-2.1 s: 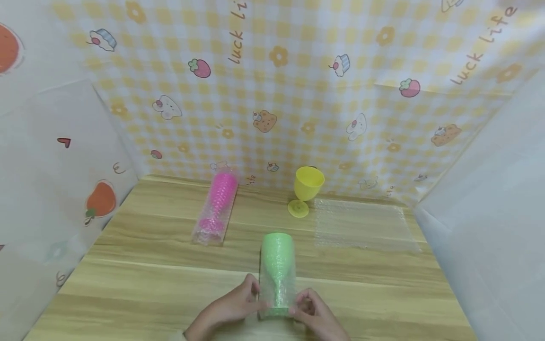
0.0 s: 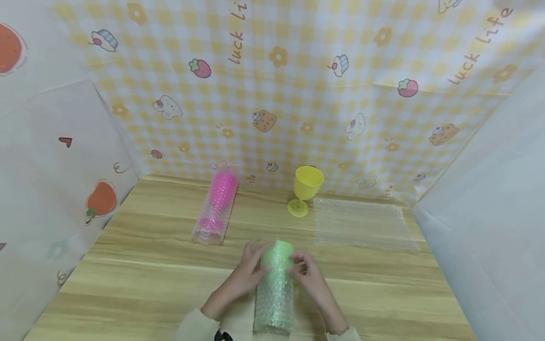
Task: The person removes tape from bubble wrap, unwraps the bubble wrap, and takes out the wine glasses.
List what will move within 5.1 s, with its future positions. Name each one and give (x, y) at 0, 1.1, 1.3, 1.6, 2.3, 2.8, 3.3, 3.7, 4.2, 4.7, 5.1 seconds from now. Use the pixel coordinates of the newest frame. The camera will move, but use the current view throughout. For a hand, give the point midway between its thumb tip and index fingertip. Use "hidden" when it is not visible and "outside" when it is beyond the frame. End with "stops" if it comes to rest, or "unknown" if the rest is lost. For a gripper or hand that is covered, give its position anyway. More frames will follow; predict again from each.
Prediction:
clear bubble wrap sheet: (275, 292) (277, 293) (278, 294) (281, 294) (282, 294) (281, 294) (281, 296) (281, 296) (274, 294) (262, 291) (261, 292)
left hand: (269, 257) (282, 261) (284, 263) (288, 263) (291, 264) (291, 262) (291, 266) (284, 265) (257, 260) (228, 270) (224, 277)
right hand: (285, 265) (293, 272) (294, 272) (298, 272) (306, 270) (300, 268) (301, 268) (293, 266) (283, 269) stops

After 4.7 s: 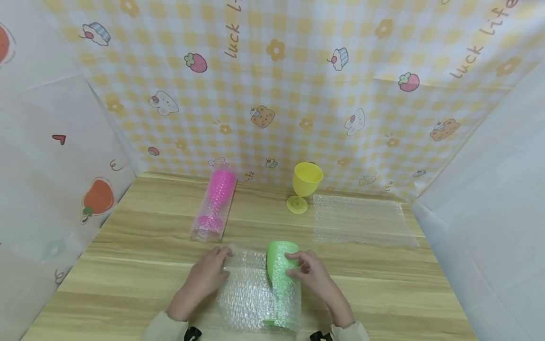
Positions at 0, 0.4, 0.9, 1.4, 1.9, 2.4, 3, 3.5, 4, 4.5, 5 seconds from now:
green plastic wine glass: (282, 280) (282, 281) (278, 280) (284, 280) (282, 280) (282, 280) (282, 280) (282, 280) (282, 280) (283, 280) (280, 262)
clear bubble wrap sheet: (261, 289) (260, 289) (259, 290) (263, 290) (270, 291) (278, 293) stops
left hand: (227, 268) (223, 275) (223, 279) (222, 279) (224, 277) (224, 277) (222, 272) (225, 269) (266, 298) (277, 312) (280, 290)
right hand: (284, 267) (281, 267) (274, 270) (285, 272) (303, 274) (334, 278) (329, 285) (331, 293) stops

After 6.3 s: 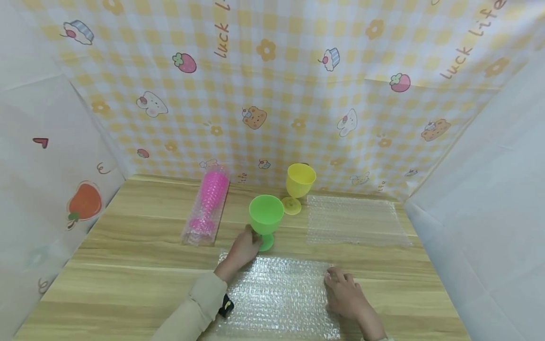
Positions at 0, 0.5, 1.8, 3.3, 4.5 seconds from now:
green plastic wine glass: (266, 223) (266, 221) (269, 188) stops
clear bubble wrap sheet: (276, 296) (276, 296) (276, 296) (275, 297) (290, 287)
left hand: (258, 239) (259, 257) (260, 220) (203, 296) (228, 300)
right hand: (324, 295) (324, 295) (324, 296) (326, 290) (339, 317)

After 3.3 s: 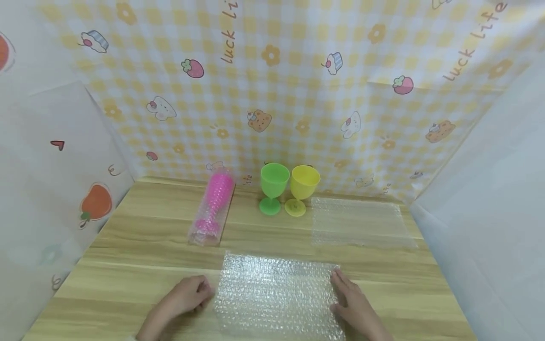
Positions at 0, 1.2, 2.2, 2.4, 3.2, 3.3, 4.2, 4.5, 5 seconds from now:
clear bubble wrap sheet: (279, 296) (295, 287) (356, 242) (364, 239) (362, 224) stops
left hand: (208, 294) (233, 299) (302, 257) (311, 250) (315, 234) (314, 234) (316, 237) (316, 239) (308, 241)
right hand: (330, 291) (344, 318) (369, 274) (377, 269) (378, 249) (377, 247) (377, 251) (378, 250) (374, 251)

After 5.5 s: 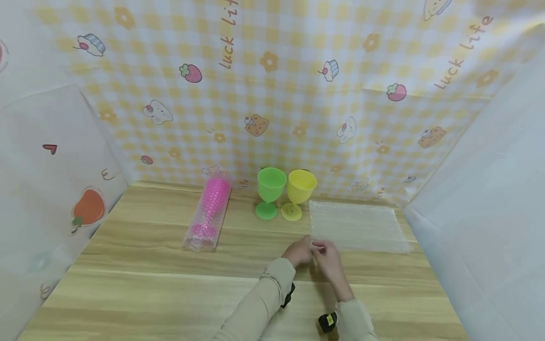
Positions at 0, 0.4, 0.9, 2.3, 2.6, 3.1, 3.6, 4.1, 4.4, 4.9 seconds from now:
pink plastic wine glass: (211, 207) (211, 207) (211, 207) (211, 210) (216, 218) (232, 238) (254, 261) (261, 270) (260, 275) (272, 279)
clear bubble wrap sheet: (208, 215) (208, 215) (208, 215) (210, 216) (215, 223) (231, 244) (253, 270) (259, 280) (259, 284) (271, 288)
left hand: (309, 245) (301, 247) (262, 239) (195, 225) (202, 232) (226, 257) (245, 284) (240, 267) (241, 255) (266, 256)
right hand: (313, 248) (309, 247) (307, 249) (306, 247) (302, 242) (278, 244) (267, 243) (264, 246) (266, 256) (283, 266)

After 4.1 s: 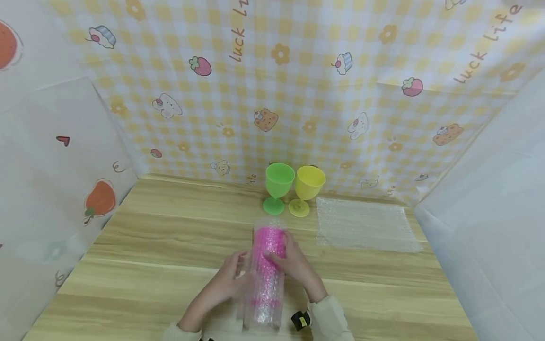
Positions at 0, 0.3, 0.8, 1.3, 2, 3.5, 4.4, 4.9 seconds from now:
pink plastic wine glass: (268, 266) (267, 271) (279, 275) (282, 285) stops
clear bubble wrap sheet: (267, 276) (266, 280) (278, 284) (280, 289) stops
left hand: (247, 262) (249, 251) (273, 252) (287, 257) (284, 257) (287, 258) (288, 259) (293, 261)
right hand: (272, 242) (274, 252) (290, 263) (296, 274) (293, 274) (296, 273) (301, 265) (298, 265)

